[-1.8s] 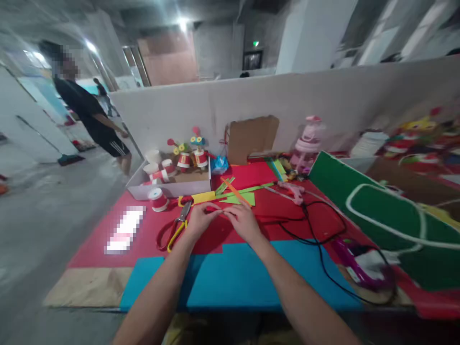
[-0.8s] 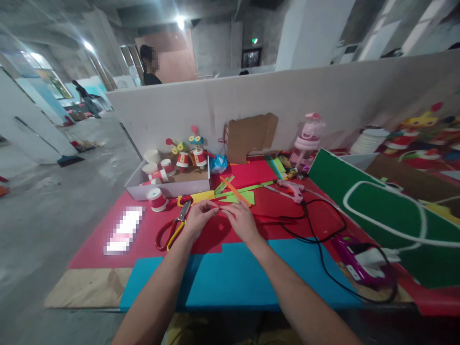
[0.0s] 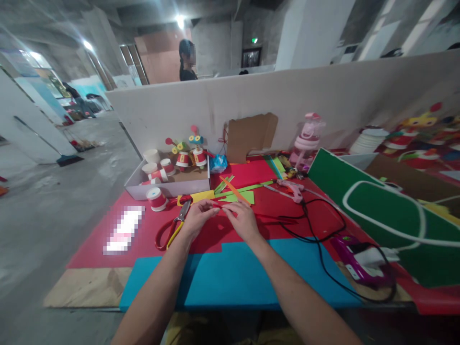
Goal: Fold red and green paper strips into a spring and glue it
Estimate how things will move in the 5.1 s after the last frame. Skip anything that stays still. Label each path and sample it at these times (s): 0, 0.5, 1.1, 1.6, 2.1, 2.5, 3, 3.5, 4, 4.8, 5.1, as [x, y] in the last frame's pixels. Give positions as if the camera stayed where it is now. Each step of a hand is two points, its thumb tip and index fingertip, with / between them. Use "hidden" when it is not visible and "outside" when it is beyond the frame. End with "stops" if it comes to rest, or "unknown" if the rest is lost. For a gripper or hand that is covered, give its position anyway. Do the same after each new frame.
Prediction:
red paper strip: [257, 215] [257, 215] [257, 217] [257, 216] [261, 215] [233, 175] [245, 175] [252, 187] [236, 190] [241, 197] [236, 198]
left hand: [219, 209]/[218, 205] [218, 207]/[218, 208] [219, 208]/[218, 210] [218, 208]/[218, 210] [218, 217]/[219, 218] [212, 205]/[210, 206] [226, 212]/[223, 215] [229, 220]/[227, 222] [229, 216]/[233, 228] stops
right hand: [224, 208]/[220, 208] [224, 208]/[219, 209] [224, 210]/[221, 213] [223, 212]/[220, 213] [230, 213]/[228, 217] [221, 208]/[218, 206] [229, 202]/[222, 202] [243, 195]/[238, 197] [231, 202]/[223, 202] [235, 200]/[233, 202] [244, 195]/[237, 198]

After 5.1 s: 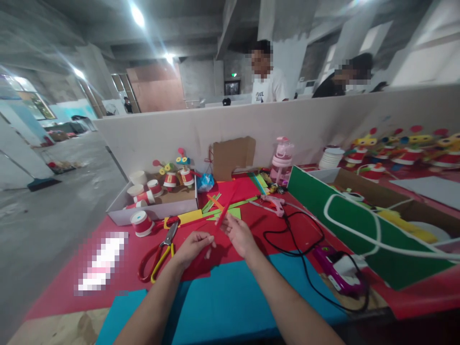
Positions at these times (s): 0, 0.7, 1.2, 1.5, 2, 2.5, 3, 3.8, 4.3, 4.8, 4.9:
red paper strip: [222, 218] [219, 252] [220, 265] [221, 266] [225, 274] [229, 272] [225, 276] [209, 277] [198, 285] [197, 286] [196, 288]
left hand: [215, 237]/[217, 248] [197, 221]/[203, 223] [206, 230]/[206, 239] [206, 229]/[207, 236] [208, 231]/[206, 239] [208, 230]/[211, 235] [209, 231]/[207, 239] [207, 229]/[205, 238] [216, 238]/[215, 243] stops
right hand: [229, 214]/[223, 217] [208, 233]/[203, 240] [208, 232]/[203, 239] [206, 232]/[205, 241] [208, 232]/[205, 241] [207, 232]/[206, 240] [205, 234]/[205, 241] [208, 230]/[208, 239] [211, 228]/[211, 233] stops

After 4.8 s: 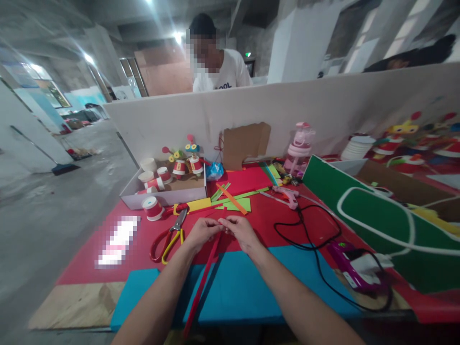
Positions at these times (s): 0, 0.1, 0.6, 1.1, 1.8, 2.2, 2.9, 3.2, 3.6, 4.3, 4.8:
red paper strip: [206, 270] [205, 272] [208, 270] [216, 250] [217, 242] [224, 233] [242, 214] [251, 207] [250, 206] [250, 194] [246, 206]
left hand: [225, 226]/[224, 231] [226, 227]/[225, 231] [224, 225]/[222, 231] [227, 231]/[226, 236] [226, 227]/[226, 233] [228, 232]/[228, 237] [228, 234]/[228, 239] [224, 232]/[224, 237] [221, 227]/[217, 232] [221, 223]/[217, 229] [215, 228]/[213, 233]
right hand: [220, 219]/[221, 224] [221, 218]/[223, 224] [234, 207]/[231, 212] [230, 209]/[231, 216] [220, 219]/[226, 227] [230, 210]/[236, 219] [251, 199]/[254, 208] [259, 196]/[261, 205] [263, 194]/[264, 204] [224, 213]/[226, 223] [249, 200]/[251, 208]

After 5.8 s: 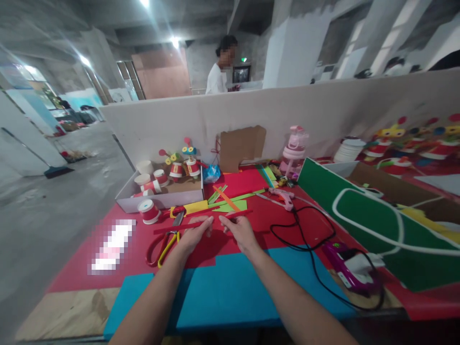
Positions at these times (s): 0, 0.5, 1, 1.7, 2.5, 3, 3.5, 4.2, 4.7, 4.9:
red paper strip: [212, 221] [209, 214] [208, 230] [192, 218] [214, 223] [210, 229] [217, 220] [240, 202] [252, 196] [244, 199]
left hand: [213, 217]/[212, 231] [203, 212]/[202, 220] [213, 228]/[210, 233] [194, 210]/[188, 220] [217, 222]/[213, 227] [197, 212]/[193, 219] [183, 206]/[183, 213] [215, 221]/[210, 220] [212, 224]/[209, 228] [206, 226]/[203, 230]
right hand: [221, 216]/[223, 223] [227, 213]/[227, 215] [209, 236]/[208, 245] [204, 237]/[206, 251] [213, 226]/[213, 234] [215, 235]/[217, 245] [227, 228]/[230, 238] [217, 217]/[212, 222] [235, 207]/[231, 214] [252, 198]/[247, 207]

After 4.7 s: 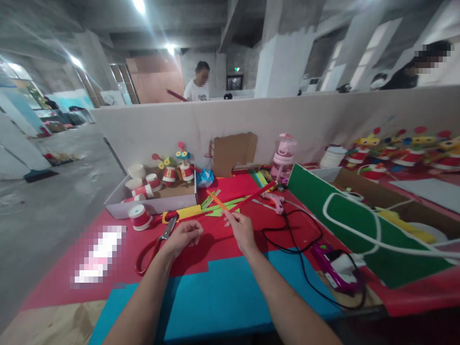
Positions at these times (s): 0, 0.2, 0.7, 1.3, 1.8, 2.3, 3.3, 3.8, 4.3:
red paper strip: [244, 200] [236, 204] [224, 209] [243, 191] [239, 193] [243, 191] [264, 183] [260, 181] [266, 184]
scissors with red and yellow handles: [160, 242] [160, 242] [160, 242] [160, 242] [162, 246] [165, 254] [214, 231] [213, 228] [212, 228]
yellow paper piece: [189, 212] [189, 212] [189, 212] [189, 212] [189, 212] [206, 229] [206, 221] stops
left hand: [204, 229]/[201, 233] [199, 231]/[196, 235] [191, 233]/[188, 238] [217, 229]/[214, 233] [156, 263]/[157, 248] [163, 270]/[158, 263] [212, 237]/[208, 231] stops
right hand: [227, 211]/[224, 219] [244, 203]/[239, 211] [263, 198]/[256, 200] [214, 221]/[211, 226] [222, 217]/[223, 220] [226, 214]/[228, 217] [238, 206]/[239, 208] stops

